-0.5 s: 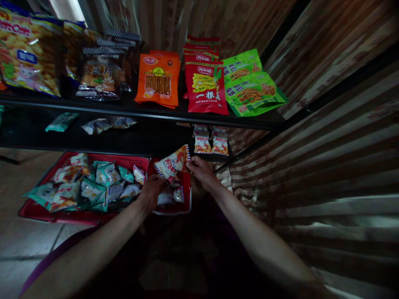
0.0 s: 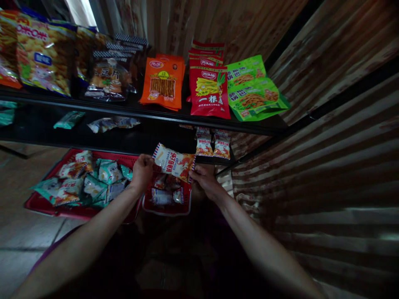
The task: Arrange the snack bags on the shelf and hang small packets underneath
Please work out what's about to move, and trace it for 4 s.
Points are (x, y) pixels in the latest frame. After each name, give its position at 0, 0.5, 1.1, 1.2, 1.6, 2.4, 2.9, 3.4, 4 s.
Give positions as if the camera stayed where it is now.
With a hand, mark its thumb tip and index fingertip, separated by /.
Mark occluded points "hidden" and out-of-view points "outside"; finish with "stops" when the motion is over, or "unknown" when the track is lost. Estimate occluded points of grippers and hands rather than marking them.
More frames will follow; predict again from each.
small white and orange snack packet with striped edges: (175, 163) (173, 162) (165, 162) (165, 164) (163, 164) (163, 163) (164, 161) (160, 162) (172, 174)
right hand: (188, 172)/(188, 173) (181, 177)/(181, 173) (170, 179)/(172, 177) (168, 181)/(171, 179) (165, 184)/(168, 182) (162, 183)/(164, 181) (164, 181)/(165, 180) (176, 181)/(177, 172) (187, 156)/(186, 157)

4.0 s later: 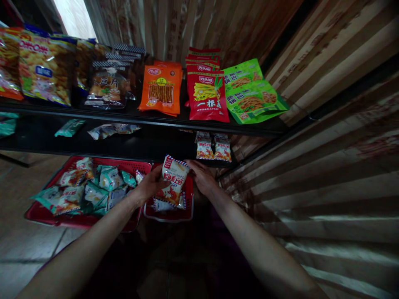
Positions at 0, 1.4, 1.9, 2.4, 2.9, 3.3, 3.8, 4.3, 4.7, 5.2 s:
small white and orange snack packet with striped edges: (173, 180) (181, 169) (182, 171) (180, 168) (180, 170) (181, 170) (185, 174) (185, 174) (182, 173) (183, 172)
right hand: (187, 162)/(186, 162) (198, 157)/(199, 157) stops

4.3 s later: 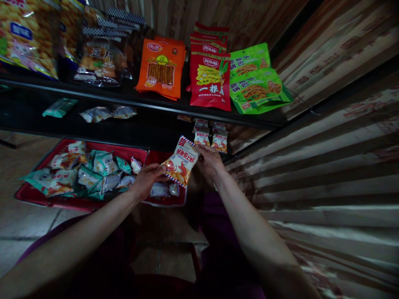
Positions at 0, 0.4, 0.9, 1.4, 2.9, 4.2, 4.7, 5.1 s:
small white and orange snack packet with striped edges: (181, 161) (179, 159) (180, 159) (176, 159) (178, 174) (175, 162) (179, 163) (170, 170)
left hand: (169, 167)/(165, 171) (167, 166)/(163, 170) (167, 166)/(165, 169) (180, 178)/(172, 155) (174, 178)/(178, 165) (169, 172)/(168, 169) (173, 176)/(173, 168) (165, 187)/(163, 180)
right hand: (194, 145)/(197, 146) (194, 146)/(196, 146) (195, 145)/(197, 146) (187, 147)/(188, 148) (185, 152)/(184, 153) (194, 143)/(190, 146) (192, 147)/(192, 146) (196, 164)/(193, 164)

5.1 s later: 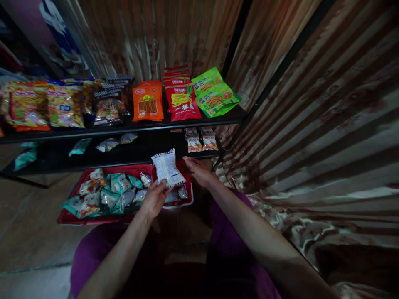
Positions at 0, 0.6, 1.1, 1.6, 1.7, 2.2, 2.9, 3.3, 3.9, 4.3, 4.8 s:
small white and orange snack packet with striped edges: (168, 169) (171, 205) (165, 243) (169, 239) (170, 237) (176, 202) (175, 201) (176, 205) (184, 207) (181, 193) (179, 180)
left hand: (167, 181)/(165, 177) (171, 219)/(169, 209) (144, 227)/(145, 210) (151, 226)/(148, 214) (150, 224)/(146, 214) (150, 195)/(152, 194) (173, 208)/(168, 191) (173, 210)/(170, 189) (179, 209)/(179, 189) (167, 199)/(171, 191) (170, 190)/(170, 180)
right hand: (183, 159)/(183, 160) (194, 223)/(194, 210) (192, 241)/(190, 229) (195, 232)/(196, 228) (196, 230)/(197, 226) (198, 204)/(200, 203) (197, 213)/(197, 211) (194, 216)/(192, 208) (198, 198)/(196, 196) (195, 182)/(196, 184) (192, 170)/(193, 172)

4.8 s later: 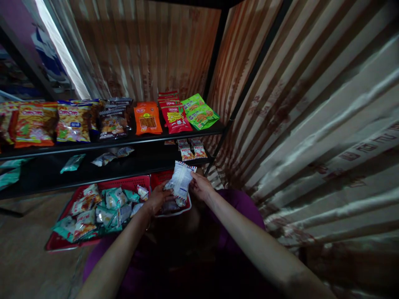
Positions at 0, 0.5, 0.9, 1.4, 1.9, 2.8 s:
small white and orange snack packet with striped edges: (181, 182) (169, 168) (172, 173) (165, 176) (164, 178) (169, 174)
left hand: (175, 190)/(173, 183) (170, 186)/(170, 174) (158, 171)/(160, 172) (158, 170)/(159, 171) (155, 173)/(155, 175) (168, 173)/(165, 171)
right hand: (190, 173)/(191, 174) (166, 172)/(167, 170) (176, 175)/(175, 176) (174, 179)/(175, 179) (171, 180)/(174, 181) (173, 174)/(174, 173)

